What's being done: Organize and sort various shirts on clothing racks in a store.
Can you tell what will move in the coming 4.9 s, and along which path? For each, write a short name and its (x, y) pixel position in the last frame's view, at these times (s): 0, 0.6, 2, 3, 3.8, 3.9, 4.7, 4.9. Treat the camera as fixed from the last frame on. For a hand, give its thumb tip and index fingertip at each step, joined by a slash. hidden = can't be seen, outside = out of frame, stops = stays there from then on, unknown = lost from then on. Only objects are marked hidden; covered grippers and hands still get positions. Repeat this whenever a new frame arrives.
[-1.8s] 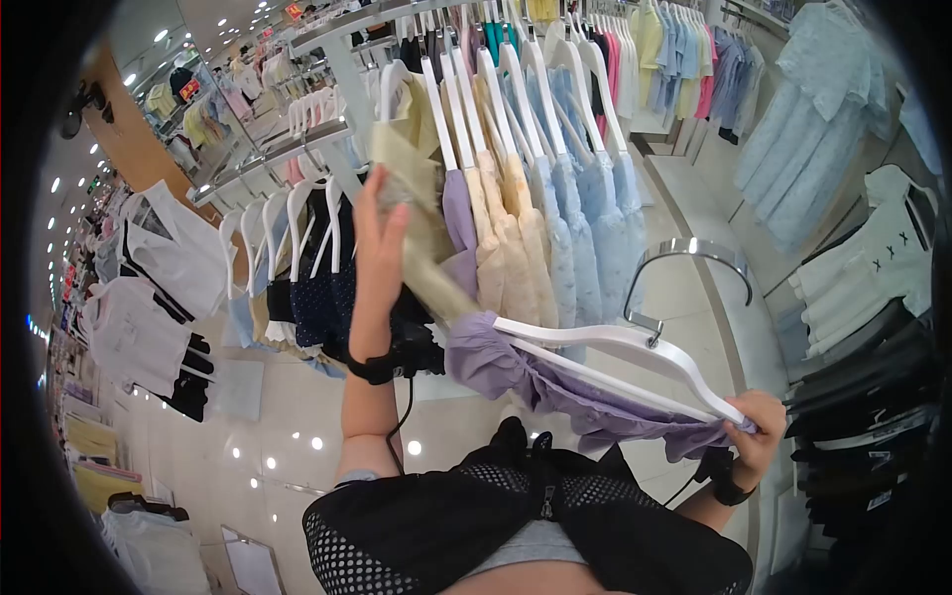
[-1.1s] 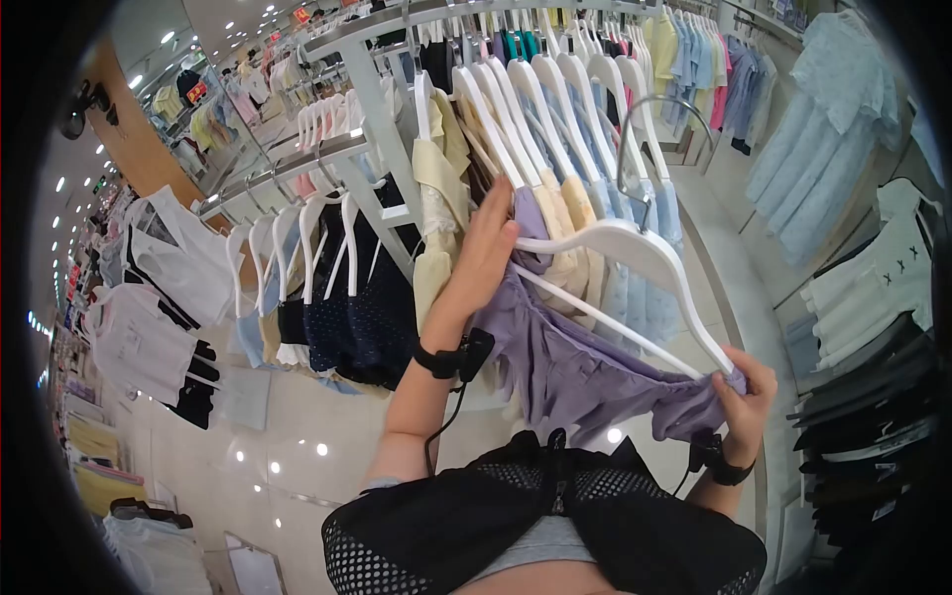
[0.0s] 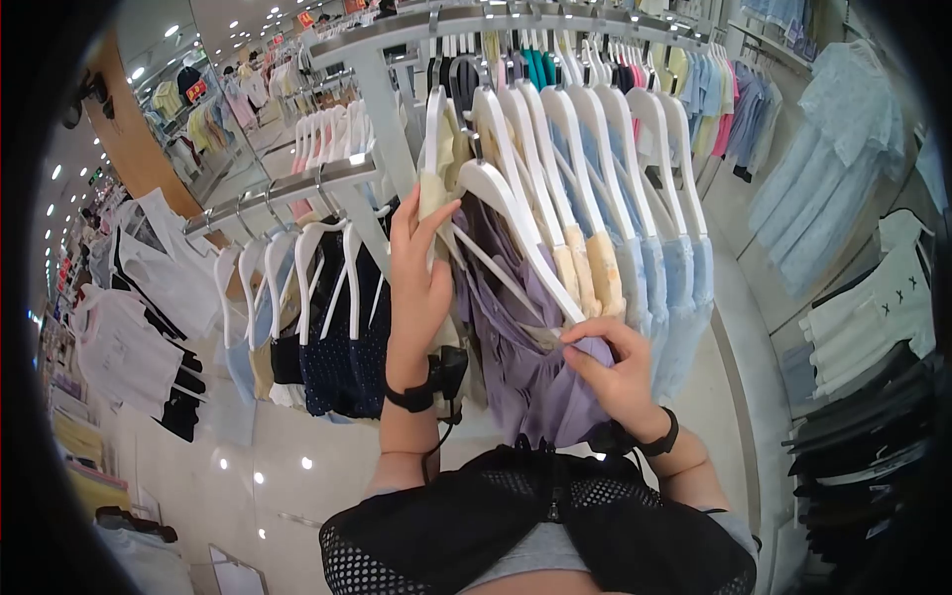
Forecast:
purple top on white hanger: (543, 357) (543, 372) (512, 361) (540, 283) (520, 296) (515, 306) (520, 319) (520, 319)
pale yellow-green collared top on hanger: (436, 201) (423, 219) stops
left hand: (430, 258)/(452, 197) (486, 276)/(459, 214) (483, 218)/(485, 190) (493, 131)/(494, 118) (492, 153)/(493, 139) (490, 168)/(490, 151) (460, 214)/(464, 195) (457, 198)/(457, 190)
right hand: (567, 351)/(563, 334) (554, 365)/(552, 353) (589, 360)/(581, 319) (682, 301)/(680, 264) (678, 293)/(674, 273) (675, 293)/(671, 275) (687, 267)/(686, 234) (686, 267)/(685, 234)

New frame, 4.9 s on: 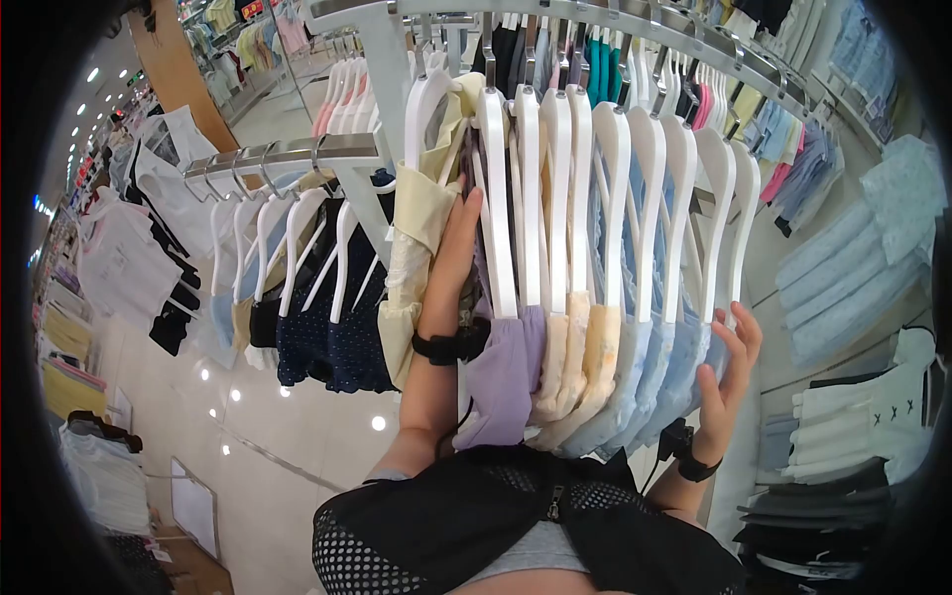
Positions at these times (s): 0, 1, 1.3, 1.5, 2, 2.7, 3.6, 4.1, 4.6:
purple top on white hanger: (503, 360) (465, 415) (460, 398) (465, 393) (486, 388) (492, 390) (493, 355) (456, 337) (452, 375)
left hand: (473, 197)/(478, 185) (522, 270)/(509, 235) (529, 231)/(518, 196) (541, 189)/(533, 156) (537, 172)/(520, 142) (528, 182)/(509, 145) (518, 204)/(496, 155) (486, 229)/(491, 190) (472, 312)/(450, 237)
right hand: (699, 359)/(711, 321) (698, 348)/(706, 317) (697, 348)/(704, 318) (694, 350)/(704, 320) (685, 345)/(696, 314) (676, 344)/(687, 310) (683, 348)/(693, 315) stops

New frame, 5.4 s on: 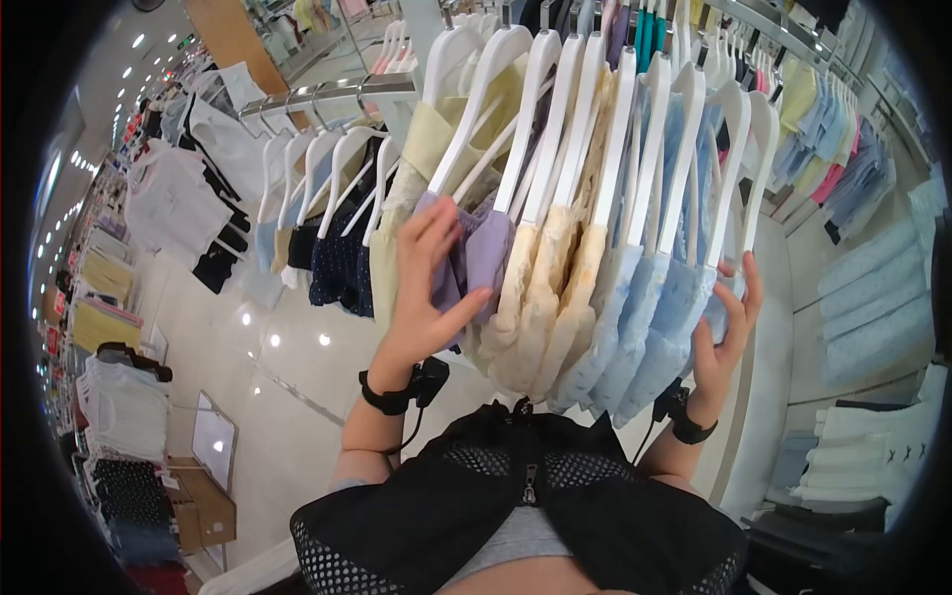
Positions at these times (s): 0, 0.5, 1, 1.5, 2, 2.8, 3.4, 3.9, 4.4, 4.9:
purple top on white hanger: (439, 245) (456, 254) (444, 257) (444, 257) (444, 257) (444, 257) (444, 257) (433, 238) (402, 219) (433, 258)
purple top on white hanger: (488, 256) (503, 270) (483, 268) (483, 268) (483, 268) (483, 268) (483, 268) (490, 262) (445, 256) (482, 272)
light blue floral top on white hanger: (723, 305) (719, 330) stops
left hand: (485, 285)/(447, 199) (466, 345)/(474, 326) (450, 372)/(464, 331) (511, 357)/(501, 317) (520, 422)/(510, 418) (539, 371)/(528, 323) (467, 320)/(457, 279) (489, 307)/(466, 236) (400, 258)/(408, 246) (407, 258)/(411, 236)
right hand: (700, 310)/(711, 278) (657, 356)/(676, 320) (567, 339)/(568, 317) (645, 397)/(641, 373) (640, 437)/(633, 422) (646, 452)/(641, 440) (608, 413)/(597, 397) (585, 368)/(626, 329) (610, 349)/(632, 327) (665, 390)/(703, 358)

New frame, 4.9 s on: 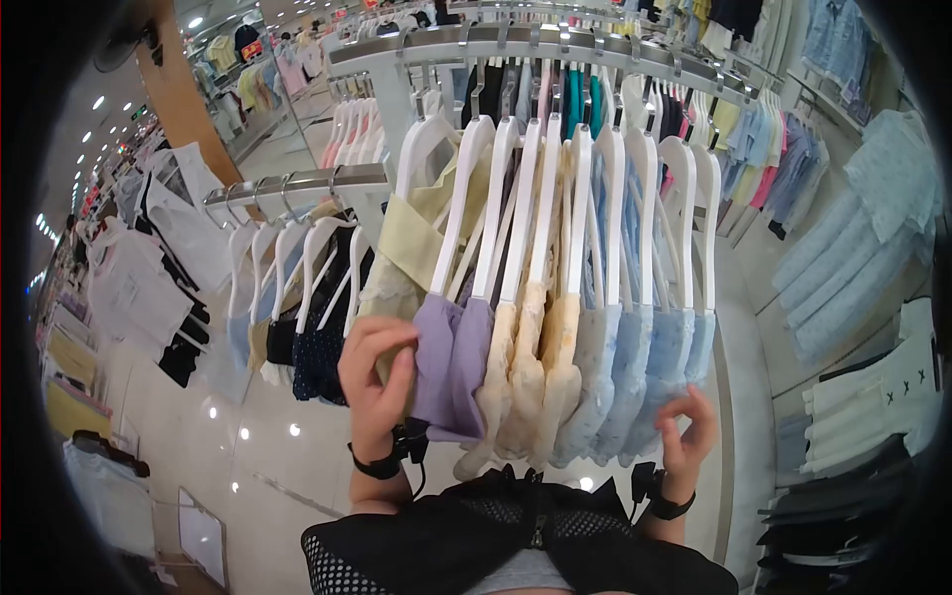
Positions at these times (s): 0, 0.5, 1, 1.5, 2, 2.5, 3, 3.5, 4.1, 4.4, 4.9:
purple top on white hanger: (433, 345) (452, 327) (450, 349) (440, 349) (440, 349) (432, 335) (442, 334) (432, 342) stops
purple top on white hanger: (472, 354) (472, 354) (472, 354) (472, 354) (472, 354) (472, 354) (472, 354) (474, 345) (478, 332) (463, 331) (473, 336)
pale yellow-green collared top on hanger: (399, 268) (399, 268) (399, 268) (393, 273) (426, 281) stops
left hand: (408, 348)/(410, 327) (452, 323)/(471, 261) (435, 321)/(433, 255) (396, 291)/(380, 249) (419, 312)/(417, 258) (425, 298)/(428, 247) (438, 298)/(443, 246) (523, 321)/(533, 263) (492, 310)/(493, 256) (455, 325)/(468, 255) (449, 331)/(465, 267)
right hand: (658, 417)/(685, 381) (699, 416)/(720, 386) (702, 411)/(720, 380) (687, 401)/(700, 372) (678, 396)/(690, 369) (689, 391)/(697, 366) (694, 386)/(702, 359) (700, 391)/(705, 365) (684, 387)/(685, 363) (688, 380)/(691, 353) (680, 386)/(686, 357)

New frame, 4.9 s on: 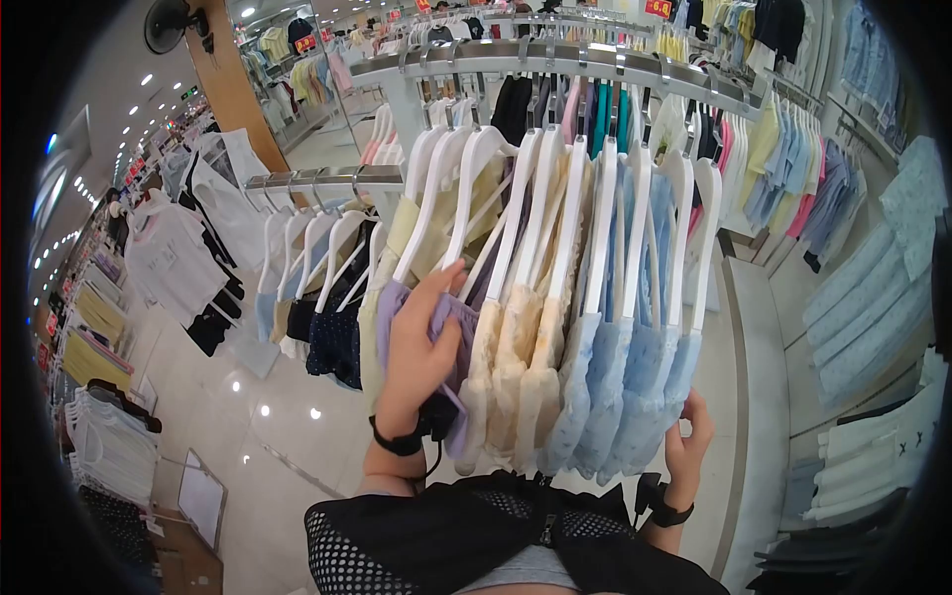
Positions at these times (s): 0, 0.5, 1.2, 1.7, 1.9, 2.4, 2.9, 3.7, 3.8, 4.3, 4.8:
purple top on white hanger: (454, 327) (448, 336) (456, 333) (453, 326) (453, 322) (422, 334) stops
cream floral top on white hanger: (480, 364) (480, 364) (480, 364) (480, 364) (480, 364) (492, 339) (469, 347) (441, 344) stops
cream floral top on white hanger: (510, 357) (510, 357) (510, 357) (510, 357) (510, 357) (510, 357) (510, 357) (512, 340) (507, 340) (503, 338) (499, 344)
left hand: (436, 321)/(455, 263) (427, 279)/(443, 248) (454, 304)/(466, 251) (450, 291)/(460, 247) (455, 290)/(465, 250) (501, 310)/(503, 249) (467, 307)/(471, 244) (497, 321)/(517, 262) stops
right hand: (672, 409)/(681, 379) (678, 413)/(682, 386) (675, 422)/(680, 397) (674, 423)/(678, 397) (678, 428)/(684, 402) (688, 427)/(694, 402) (674, 422)/(677, 397) (679, 426)/(681, 401) (683, 429)/(685, 404) (696, 434)/(698, 410) (720, 443)/(722, 421)

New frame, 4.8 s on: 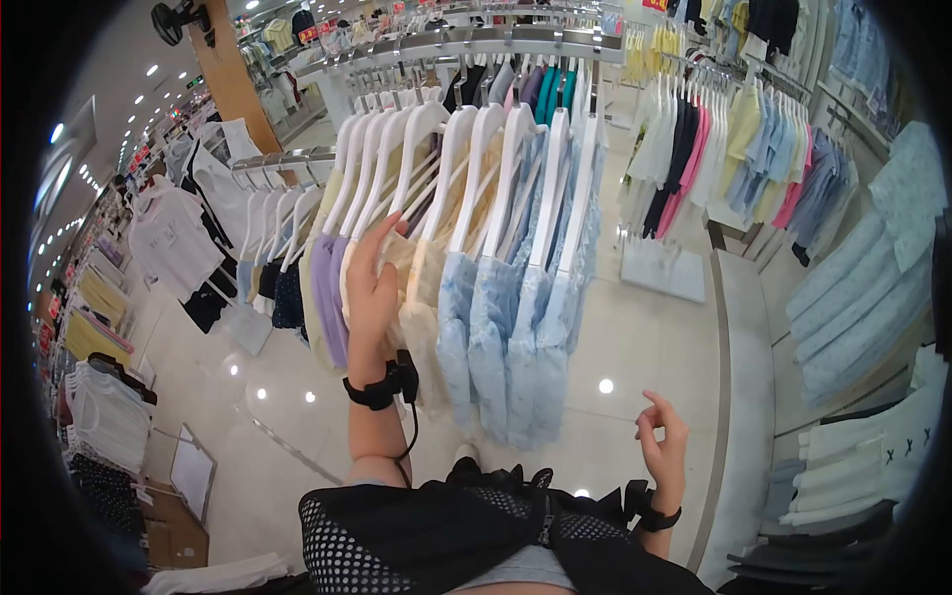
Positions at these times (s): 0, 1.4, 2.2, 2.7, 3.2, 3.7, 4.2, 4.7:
cream floral top on white hanger: (390, 283) (372, 270) stops
cream and orange floral top on white hanger: (421, 305) (411, 284) (392, 267) stops
light blue floral top on white hanger: (455, 320) (455, 320) (455, 320) (458, 293) (450, 296) (443, 294) (408, 273) (408, 273)
light blue floral top on white hanger: (489, 327) (489, 327) (489, 327) (489, 327) (489, 327) (489, 327) (477, 308) (474, 303)
light blue floral top on white hanger: (525, 335) (525, 335) (525, 335) (525, 335) (525, 335) (503, 321) stops
light blue floral top on white hanger: (558, 330) (558, 330) (558, 330) (557, 326) (544, 322) (526, 316) (530, 322) (535, 316)
left hand: (387, 269)/(400, 215) (402, 270)/(417, 225) (374, 253)/(390, 215) (438, 290)/(460, 244) (432, 276)/(432, 228) (437, 312)/(431, 248) (456, 262)/(462, 228) (465, 238)/(467, 248)
right hand: (642, 416)/(644, 391) (585, 373)/(584, 348) (561, 348)/(567, 324) (576, 310)/(590, 264) (552, 337)/(562, 265) (504, 293)/(519, 235) (544, 277)/(540, 273) (554, 267)/(558, 268)

